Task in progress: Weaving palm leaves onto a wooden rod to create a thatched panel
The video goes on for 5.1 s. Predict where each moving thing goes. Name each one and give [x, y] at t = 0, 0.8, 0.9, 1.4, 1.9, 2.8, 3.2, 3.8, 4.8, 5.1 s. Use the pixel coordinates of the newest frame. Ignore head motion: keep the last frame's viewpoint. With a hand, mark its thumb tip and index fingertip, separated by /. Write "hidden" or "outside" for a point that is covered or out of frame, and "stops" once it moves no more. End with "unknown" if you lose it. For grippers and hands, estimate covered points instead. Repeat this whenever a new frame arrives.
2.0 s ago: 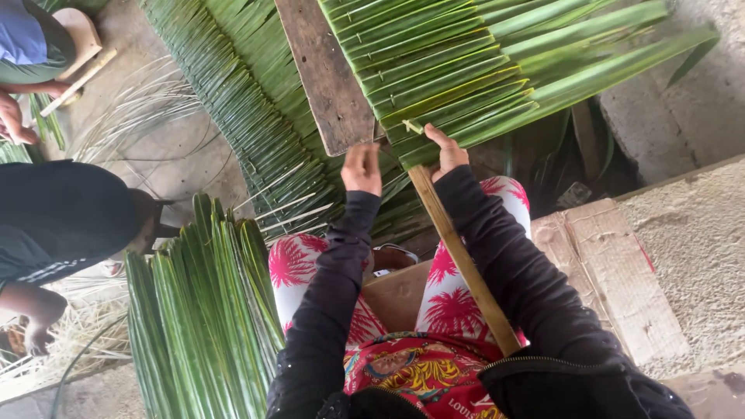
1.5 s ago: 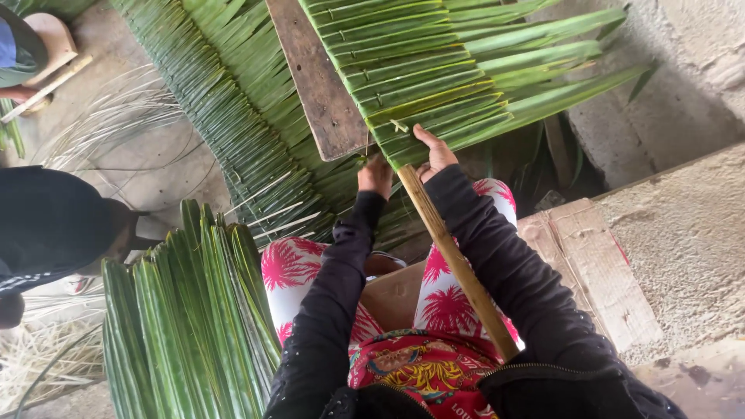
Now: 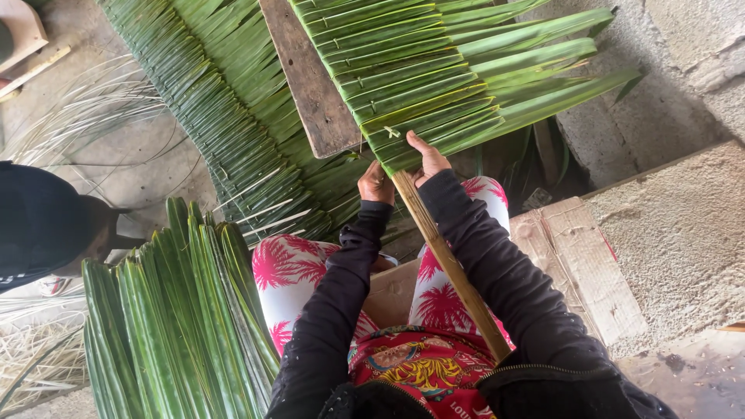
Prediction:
palm thatch panel on wooden rod: [417, 76] [416, 82] [415, 83] [411, 89] [417, 88] [418, 93] [408, 93] [390, 101] [360, 98] [360, 98]
thin stitching strip: [391, 132] [390, 134] [391, 135] [387, 139] [386, 137] [395, 168] [393, 173] hidden [416, 101] [416, 101]
left hand: [388, 163]/[396, 166] [390, 162]/[396, 166] [390, 162]/[395, 166] [385, 167]/[387, 166] [396, 151]/[390, 152] [417, 174]/[422, 175] [417, 190]/[422, 195] [402, 194]/[374, 159] [217, 334]/[222, 335] [244, 331]/[232, 338]
right hand: [396, 124]/[409, 139] [400, 130]/[414, 145] [400, 129]/[415, 145] [397, 134]/[416, 151] [397, 132]/[417, 147] [410, 158]/[420, 155] [394, 136]/[419, 152] [397, 144]/[388, 162] [431, 141]/[428, 139] [425, 144]/[423, 141]

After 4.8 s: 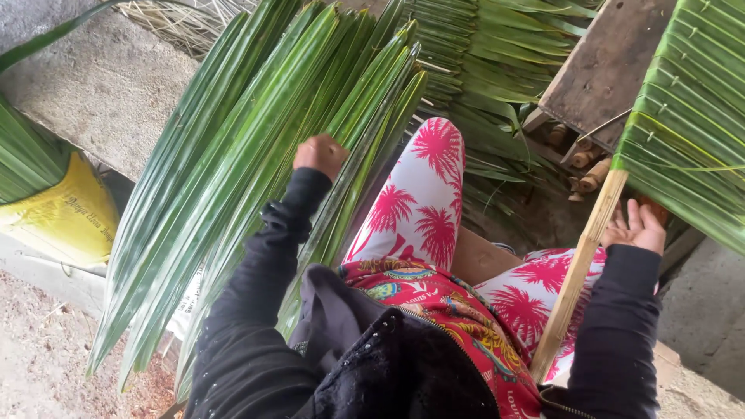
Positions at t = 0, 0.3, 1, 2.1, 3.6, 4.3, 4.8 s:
pair of long green palm leaves: hidden hidden hidden [239, 71] [249, 97] [449, 152] [458, 158]
left hand: [336, 146]/[337, 150] [351, 165]/[338, 160] [339, 143]/[323, 138] [230, 98]/[228, 77] [241, 84]/[239, 80] [421, 156]/[416, 133] [437, 163]/[437, 132]
right hand: [644, 204]/[633, 198] [637, 200]/[626, 195] [639, 203]/[633, 198] [643, 209]/[637, 203] [646, 214]/[640, 211] [508, 147]/[510, 120] [492, 152]/[491, 153]

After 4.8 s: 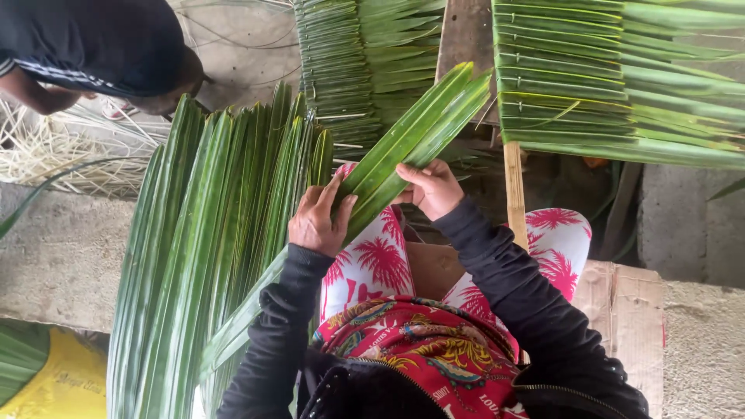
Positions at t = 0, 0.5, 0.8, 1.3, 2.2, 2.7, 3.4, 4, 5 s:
pair of long green palm leaves: [372, 186] [380, 190] [378, 195] [395, 195] [424, 166] [436, 165] [436, 166] [418, 176] [441, 180]
left hand: [354, 199]/[342, 174] [357, 208]/[348, 184] [357, 209]/[349, 189] [372, 203]/[367, 178] [490, 187]/[494, 154] [495, 188]/[508, 158] [499, 170]/[493, 155] [472, 171]/[470, 175] [518, 161]/[499, 173]
right hand: [401, 168]/[402, 169] [396, 165]/[398, 167] [396, 169]/[401, 170] [419, 169]/[421, 169] [553, 164]/[545, 167] [557, 157]/[550, 164] [515, 166]/[519, 175] [514, 166]/[521, 180] [529, 167]/[541, 189]

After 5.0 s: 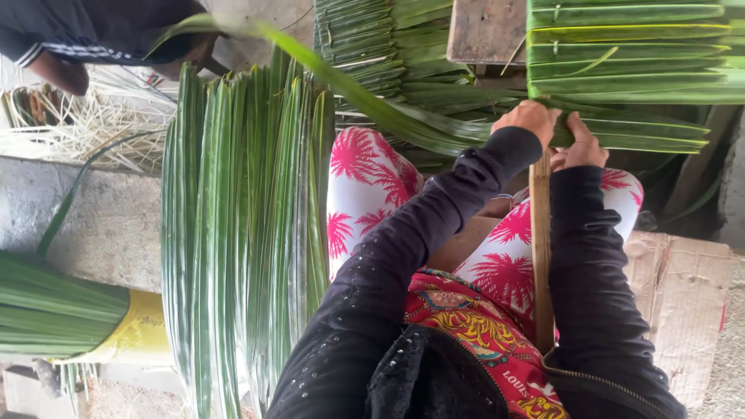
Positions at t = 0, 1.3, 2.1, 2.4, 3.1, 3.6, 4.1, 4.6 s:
palm thatch panel on wooden rod: [623, 49] [623, 49] [623, 49] [623, 49] [649, 10] [662, 16] stops
pair of long green palm leaves: [466, 134] [681, 118] [671, 154] [671, 139] [701, 105] [700, 114] [692, 112] [688, 105]
left hand: [559, 107]/[536, 122] [560, 102]/[548, 106] [554, 92]/[541, 94] [540, 78]/[529, 92] [544, 74]/[530, 88] [533, 86]/[515, 93] [535, 85]/[520, 86] [558, 19]/[593, 3]
right hand: [574, 113]/[590, 138] [665, 95]/[664, 124] [651, 130]/[643, 160] [645, 115]/[640, 144] [650, 89]/[649, 116] [645, 91]/[633, 120] [578, 78]/[569, 103] [568, 73]/[571, 96]

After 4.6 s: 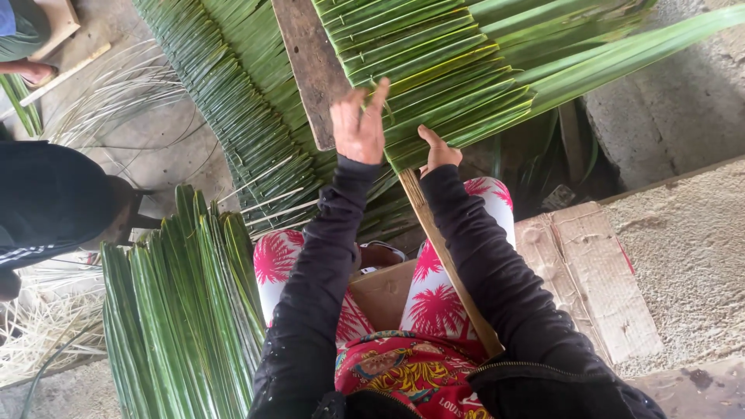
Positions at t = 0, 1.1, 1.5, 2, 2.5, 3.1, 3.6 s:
thin stitching strip: [390, 114] [389, 125] [395, 129] [402, 128] stops
left hand: [374, 98]/[386, 83] [396, 124]/[394, 123] [398, 126]/[397, 125] [394, 130]/[394, 127] [375, 152]/[379, 145] [406, 171]/[403, 163] [409, 171]/[410, 164]

